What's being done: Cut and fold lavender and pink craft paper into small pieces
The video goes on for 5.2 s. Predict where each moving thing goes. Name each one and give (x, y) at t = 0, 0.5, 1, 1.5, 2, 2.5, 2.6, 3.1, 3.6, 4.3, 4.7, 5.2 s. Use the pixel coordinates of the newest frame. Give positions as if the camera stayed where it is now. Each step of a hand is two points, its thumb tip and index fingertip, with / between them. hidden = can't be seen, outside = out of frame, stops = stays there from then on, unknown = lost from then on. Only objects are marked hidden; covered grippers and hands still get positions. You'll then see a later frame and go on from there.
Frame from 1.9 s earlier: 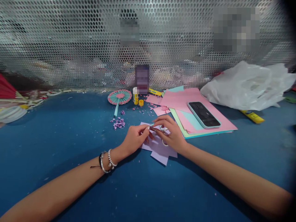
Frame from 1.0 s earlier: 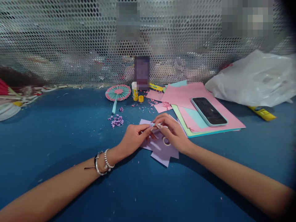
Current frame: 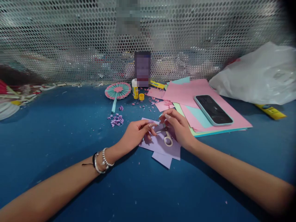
right hand: (166, 116)/(163, 119) (165, 126)/(156, 125) (164, 125)/(156, 125) (160, 126)/(155, 123) (161, 125)/(155, 123) (159, 125)/(155, 122) (159, 125)/(155, 122) (158, 126)/(156, 123) (159, 126)/(157, 125) (159, 126)/(157, 125) (159, 126)/(158, 126) (161, 125)/(157, 122)

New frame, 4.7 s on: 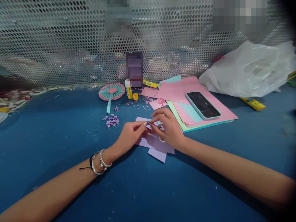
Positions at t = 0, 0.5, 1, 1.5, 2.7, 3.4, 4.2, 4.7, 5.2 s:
small lavender paper piece: (148, 123) (147, 119) (148, 122) (149, 123) (147, 122) (147, 121) (151, 119) (146, 135) hidden
left hand: (147, 124)/(152, 129) (144, 122)/(148, 121) (145, 126)/(149, 121) (145, 128)/(151, 122) (146, 123)/(152, 126) (146, 123)/(152, 129) (138, 114)/(145, 115) (137, 115)/(141, 114) (152, 134)/(155, 125)
right hand: (153, 123)/(151, 123) (154, 122)/(150, 120) (151, 124)/(152, 122) (152, 125)/(151, 124) (151, 124)/(148, 122) (152, 123)/(148, 122) (156, 121)/(151, 119) (149, 130)/(150, 133) (180, 100)/(175, 98)

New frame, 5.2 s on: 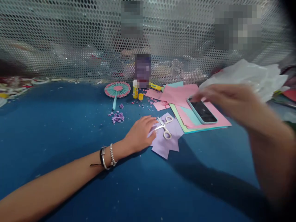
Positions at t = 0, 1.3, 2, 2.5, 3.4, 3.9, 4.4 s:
lavender paper sheets: (163, 138) (159, 127) (157, 127) (161, 130) stops
left hand: (157, 132)/(159, 124) (156, 131)/(161, 119) (104, 99)/(103, 93) (99, 101)/(101, 97) (101, 102)/(102, 99) (123, 81)/(126, 73) (185, 101)/(177, 93)
right hand: (187, 102)/(182, 100) (158, 147)/(156, 145) (163, 119)/(161, 114) (175, 103)/(175, 94) (189, 90)/(191, 88) (193, 109)/(202, 101) unknown

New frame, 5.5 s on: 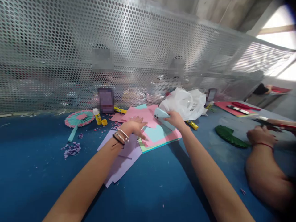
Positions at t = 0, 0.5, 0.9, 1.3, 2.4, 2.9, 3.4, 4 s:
phone in light blue case: (165, 117) (162, 109) (166, 104) (167, 105) hidden (149, 122) (152, 124) (152, 124)
large pink paper sheet: (162, 136) (162, 136) (162, 136) (163, 139) (202, 148) (111, 194) (98, 184) outside
light blue paper sheet: (155, 133) (159, 119) (160, 136) stops
left hand: (147, 140)/(148, 123) (152, 125)/(154, 117) (155, 116)/(156, 116) (150, 143)/(146, 137) (147, 177)/(154, 181) outside outside outside
right hand: (165, 119)/(165, 116) (165, 113)/(161, 109) (169, 109)/(165, 104) (171, 108)/(167, 103) unknown

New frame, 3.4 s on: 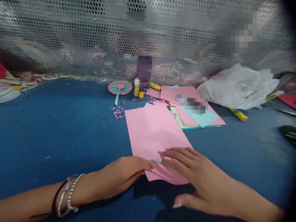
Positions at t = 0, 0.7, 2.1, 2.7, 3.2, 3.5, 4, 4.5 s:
large pink paper sheet: (156, 139) (147, 180) (142, 167) (142, 166) (142, 165) (142, 166) (141, 168) (139, 169)
left hand: (144, 173)/(155, 171) (123, 168)/(131, 164) (137, 175)/(149, 153) unknown
right hand: (176, 207)/(160, 163) (204, 193)/(199, 190) (161, 177)/(152, 153) stops

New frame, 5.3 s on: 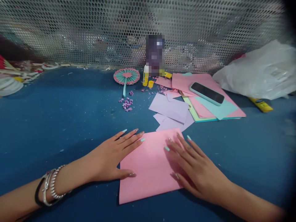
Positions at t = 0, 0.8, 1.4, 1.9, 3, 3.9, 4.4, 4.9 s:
large pink paper sheet: (154, 165) (159, 163) (158, 164) (156, 164) (158, 164) (158, 166) (168, 176) (169, 201)
right hand: (177, 176)/(165, 153) outside/(123, 209) outside/(150, 199) outside/(191, 187) outside/(161, 200) (200, 181)/(192, 159) (201, 158)/(195, 138) (201, 175)/(190, 148)

